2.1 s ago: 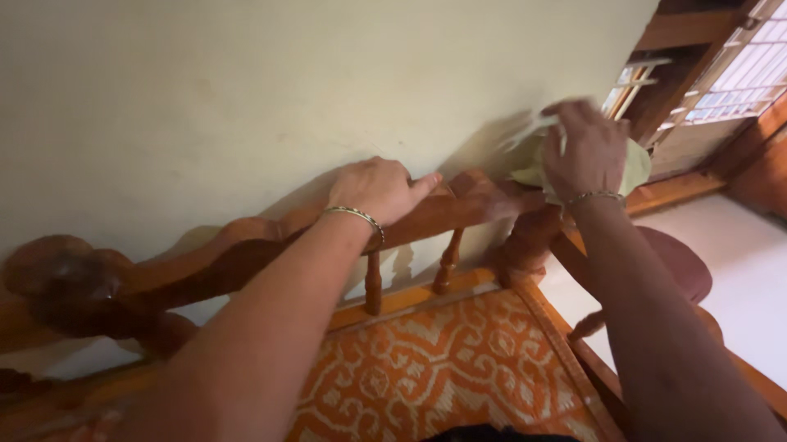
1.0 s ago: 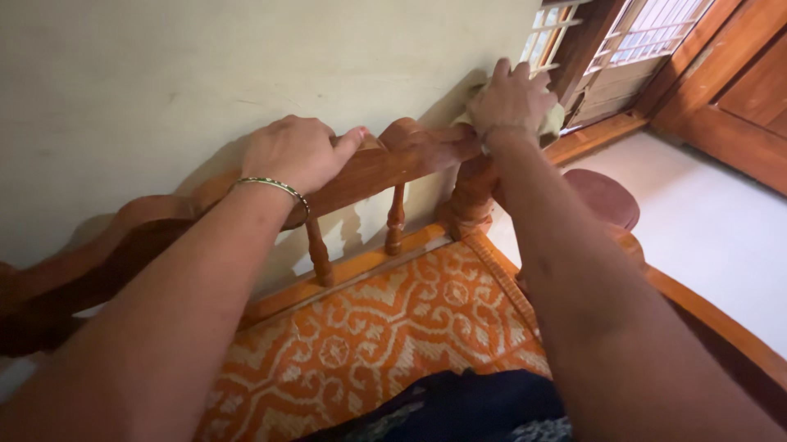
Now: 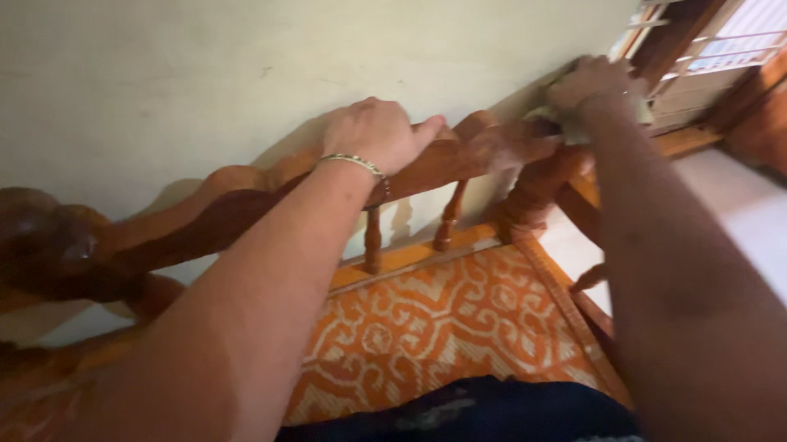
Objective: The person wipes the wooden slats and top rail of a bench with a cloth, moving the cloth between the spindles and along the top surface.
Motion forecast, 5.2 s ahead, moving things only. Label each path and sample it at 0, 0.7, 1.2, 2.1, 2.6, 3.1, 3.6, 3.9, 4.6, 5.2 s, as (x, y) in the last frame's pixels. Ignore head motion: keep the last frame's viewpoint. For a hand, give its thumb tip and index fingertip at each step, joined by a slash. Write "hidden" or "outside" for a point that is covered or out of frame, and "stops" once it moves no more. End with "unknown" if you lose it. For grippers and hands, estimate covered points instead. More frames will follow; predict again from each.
pale green cloth: (590, 108) (614, 112) (588, 94) (595, 132) (606, 110) (579, 134) (627, 116) (603, 117) (617, 115) (549, 125)
left hand: (442, 119)/(395, 142) (438, 119)/(394, 141) (436, 120)/(390, 146) (426, 124)/(385, 151) (430, 122)/(388, 152) stops
right hand: (549, 88)/(581, 69) (559, 96)/(585, 76) (591, 65)/(598, 73) (593, 139)/(609, 144) (637, 130)/(616, 115) (553, 144)/(592, 147) (620, 131)/(627, 127) (612, 136)/(621, 137) (601, 115)/(624, 112) (525, 145)/(538, 120)

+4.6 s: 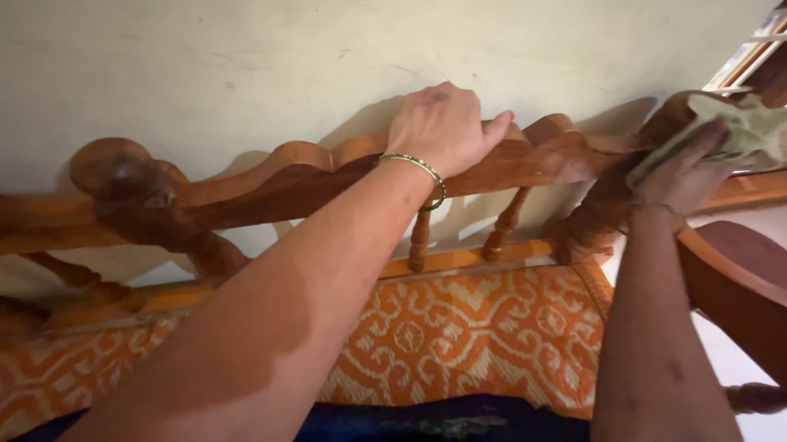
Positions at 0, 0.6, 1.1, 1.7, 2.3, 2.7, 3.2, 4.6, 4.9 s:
pale green cloth: (732, 133) (642, 135) (641, 138) (647, 143) (693, 178) (677, 188) (685, 181) (557, 165) (608, 152)
right hand: (711, 130)/(741, 130) (609, 153)/(630, 128) (613, 165)/(633, 135) (604, 172)/(642, 130) (615, 179)/(690, 180) (663, 161)/(684, 152) (639, 167)/(644, 169) (495, 175)/(505, 171) (587, 153)/(598, 154)

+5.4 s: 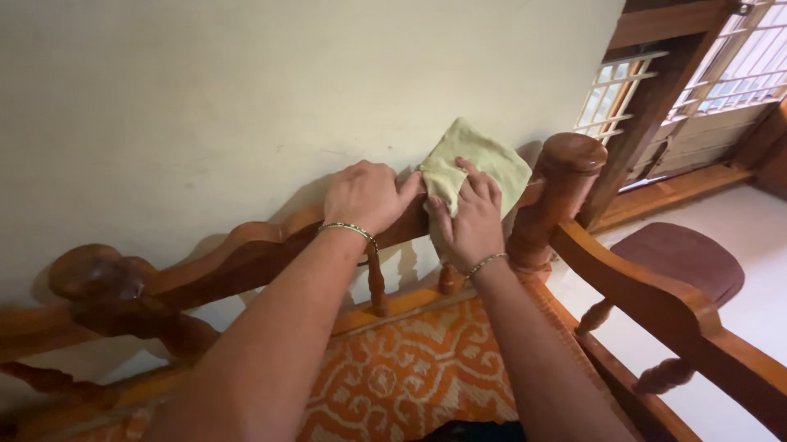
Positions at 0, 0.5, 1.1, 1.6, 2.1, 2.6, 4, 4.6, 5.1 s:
pale green cloth: (473, 166) (507, 194) (524, 178) (477, 194) (474, 213) (466, 232) (529, 250) (523, 266) (519, 275)
right hand: (437, 206)/(445, 182) (462, 180)/(503, 178) (494, 185)/(516, 175) (462, 201)/(476, 190) (456, 213)/(473, 214) (492, 206)/(490, 205) (507, 256)/(509, 235) (510, 291)/(505, 266) (503, 278)/(506, 264)

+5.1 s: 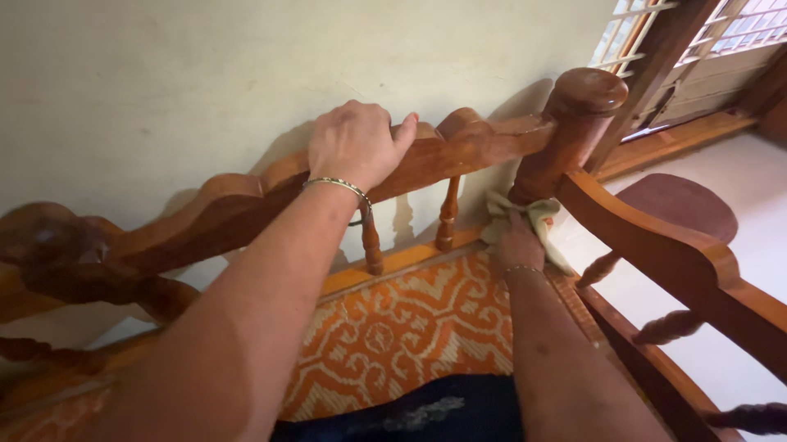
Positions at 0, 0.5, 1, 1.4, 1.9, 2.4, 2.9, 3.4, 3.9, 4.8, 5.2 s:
pale green cloth: (523, 223) (527, 235) (467, 201) (472, 204) (492, 190) (509, 204) (483, 184) (494, 179) (551, 152) (460, 132) (502, 131)
right hand: (506, 227)/(509, 212) (530, 232)/(537, 223) (509, 180)/(499, 173) (515, 171)/(507, 166) (520, 184)/(500, 188) (549, 192)/(526, 189) (514, 156)/(502, 150) (522, 150)/(523, 151) (529, 120)/(532, 136) (447, 123)/(439, 118) (498, 109)/(494, 107)

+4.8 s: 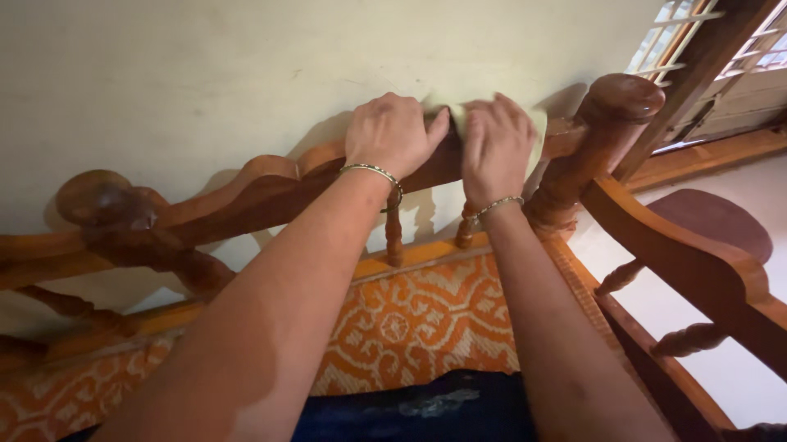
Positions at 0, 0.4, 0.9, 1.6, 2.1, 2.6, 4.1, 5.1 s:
pale green cloth: (489, 129) (531, 131) (471, 119) (455, 119) (507, 140) (551, 118) (514, 177) (517, 134)
left hand: (447, 111)/(410, 132) (443, 107)/(407, 134) (426, 104)/(411, 120) (419, 91)/(408, 118) (417, 100)/(406, 119) (418, 103)/(405, 122) (421, 104)/(407, 125) (426, 106)/(412, 124)
right hand: (478, 119)/(470, 114) (529, 109)/(525, 107) (436, 153)/(459, 114) (430, 148)/(445, 114) (519, 122)/(529, 106) (552, 141)/(557, 116) (521, 145)/(523, 141) (458, 138)/(488, 119)

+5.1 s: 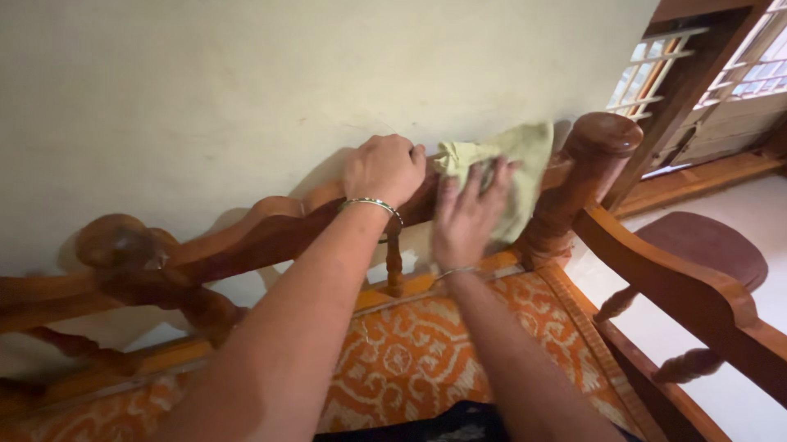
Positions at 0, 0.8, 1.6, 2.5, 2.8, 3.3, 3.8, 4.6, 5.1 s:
pale green cloth: (507, 169) (488, 177) (556, 169) (448, 274) (450, 272) (469, 270) (478, 283) (470, 282) (467, 278)
left hand: (421, 146)/(409, 162) (401, 157)/(375, 184) (394, 161)/(375, 181) stops
right hand: (452, 174)/(479, 156) (479, 174)/(467, 145) (542, 177)/(562, 165) (454, 240)/(474, 219) (447, 239)/(465, 213) (482, 223)/(490, 199) (479, 245)/(477, 240) (484, 225)/(467, 238) (482, 225)/(470, 234)

